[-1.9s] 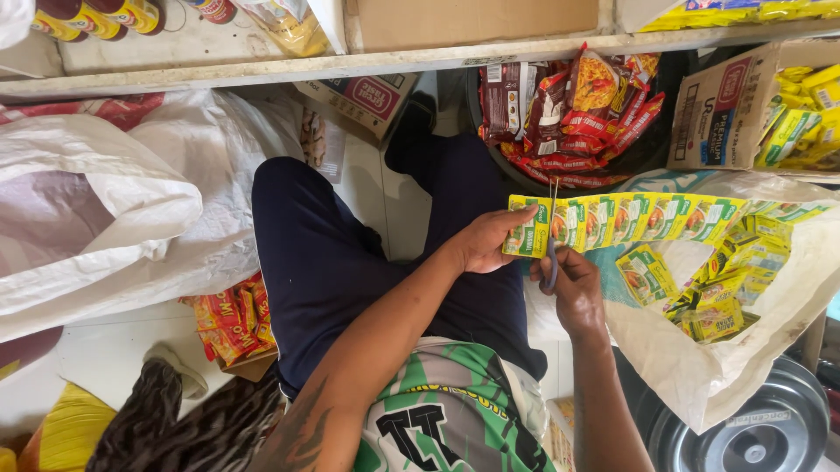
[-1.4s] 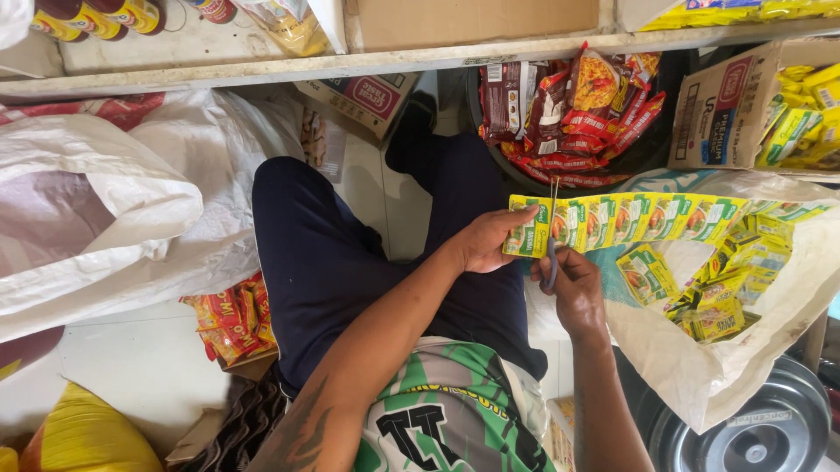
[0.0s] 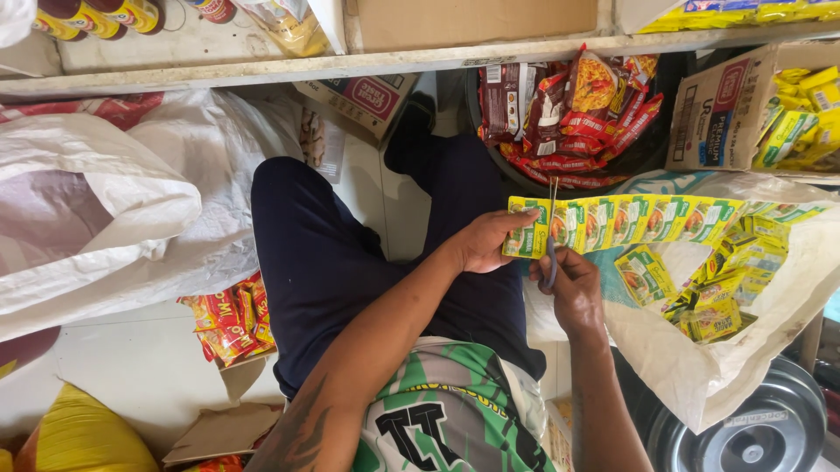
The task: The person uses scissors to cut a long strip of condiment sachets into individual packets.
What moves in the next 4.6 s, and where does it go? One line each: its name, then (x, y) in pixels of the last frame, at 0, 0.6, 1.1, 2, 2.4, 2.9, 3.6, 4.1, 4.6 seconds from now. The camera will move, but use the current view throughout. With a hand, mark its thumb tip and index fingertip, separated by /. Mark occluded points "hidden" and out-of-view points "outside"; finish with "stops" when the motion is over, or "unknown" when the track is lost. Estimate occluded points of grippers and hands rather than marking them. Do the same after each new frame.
grey-handled scissors: (550, 253) (550, 253) (550, 252) (565, 267) (601, 281) (561, 252) (566, 270) (669, 272) (586, 300)
long strip of yellow-green sachets: (633, 219) (633, 219) (633, 220) (649, 212) (662, 213) (646, 215) (641, 213) (630, 216) (636, 218)
single yellow-green sachet: (528, 227) (527, 227) (526, 230) (546, 228) (547, 224) (532, 224) (533, 267) hidden hidden
left hand: (533, 211)/(551, 224) (534, 212)/(550, 226) (535, 215)/(550, 226) (554, 203)/(576, 203) (553, 200)/(578, 189) (545, 216)/(547, 223) (545, 207)/(554, 209) (547, 210)/(555, 212) (556, 219)/(566, 216)
right hand: (546, 257)/(542, 266) (546, 257)/(542, 266) (546, 257)/(542, 265) (560, 282)/(562, 290) (587, 298)/(591, 298) (554, 254)/(561, 266) (557, 280)/(571, 290) (666, 281)/(674, 288) (587, 303)/(599, 299)

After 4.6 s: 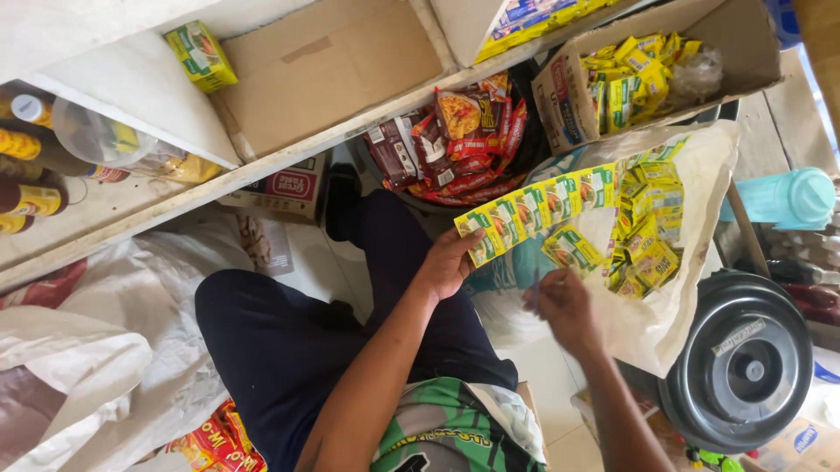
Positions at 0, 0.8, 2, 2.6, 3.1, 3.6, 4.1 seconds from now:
grey-handled scissors: (537, 291) (493, 299) (490, 280) (492, 275) stops
long strip of yellow-green sachets: (543, 206) (539, 198) (537, 197) (532, 196) stops
left hand: (479, 232)/(489, 225) (447, 218)/(465, 218) (455, 221)/(473, 215) stops
right hand: (539, 293)/(548, 286) (494, 318)/(489, 297) (489, 290)/(479, 275) (492, 287)/(484, 269) stops

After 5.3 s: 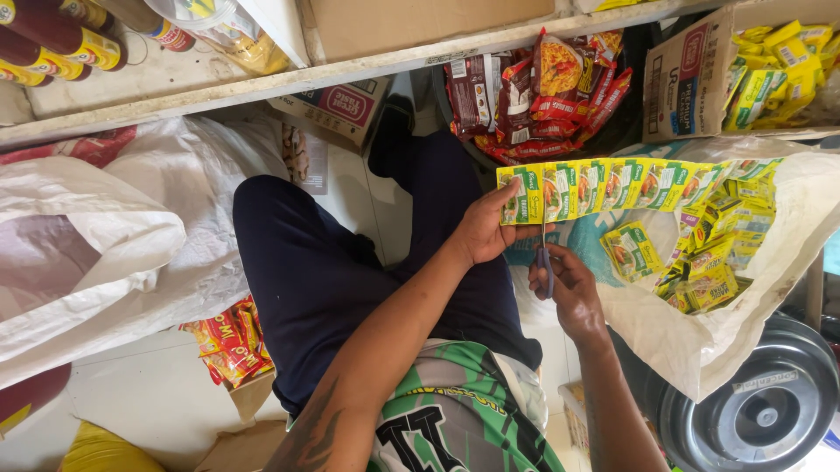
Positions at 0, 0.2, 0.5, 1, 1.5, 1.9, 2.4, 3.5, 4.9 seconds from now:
left hand: (514, 177)/(543, 183) (513, 177)/(542, 183) (513, 177)/(542, 183) (515, 178)/(544, 184) (531, 198)/(544, 188) stops

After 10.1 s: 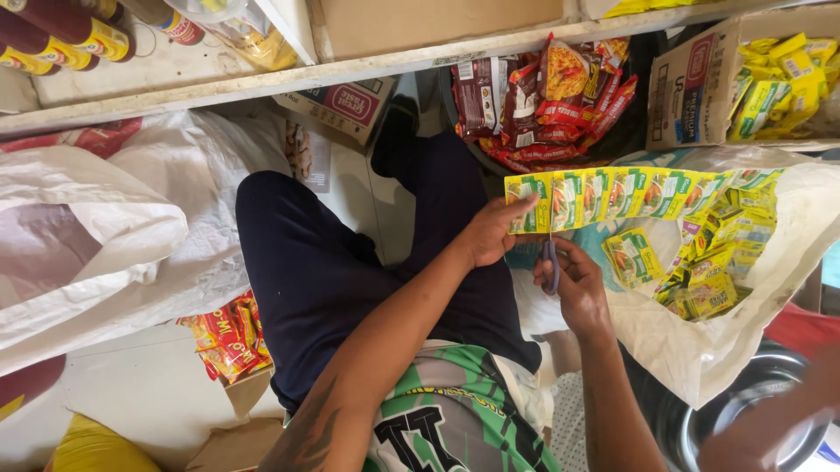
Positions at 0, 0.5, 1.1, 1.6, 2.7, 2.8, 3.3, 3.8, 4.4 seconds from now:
left hand: (532, 196)/(548, 203) (538, 204)/(548, 203) (536, 205)/(542, 207) (536, 204)/(541, 206) (536, 205)/(540, 206) (536, 206)/(542, 207) (537, 207)/(539, 209) stops

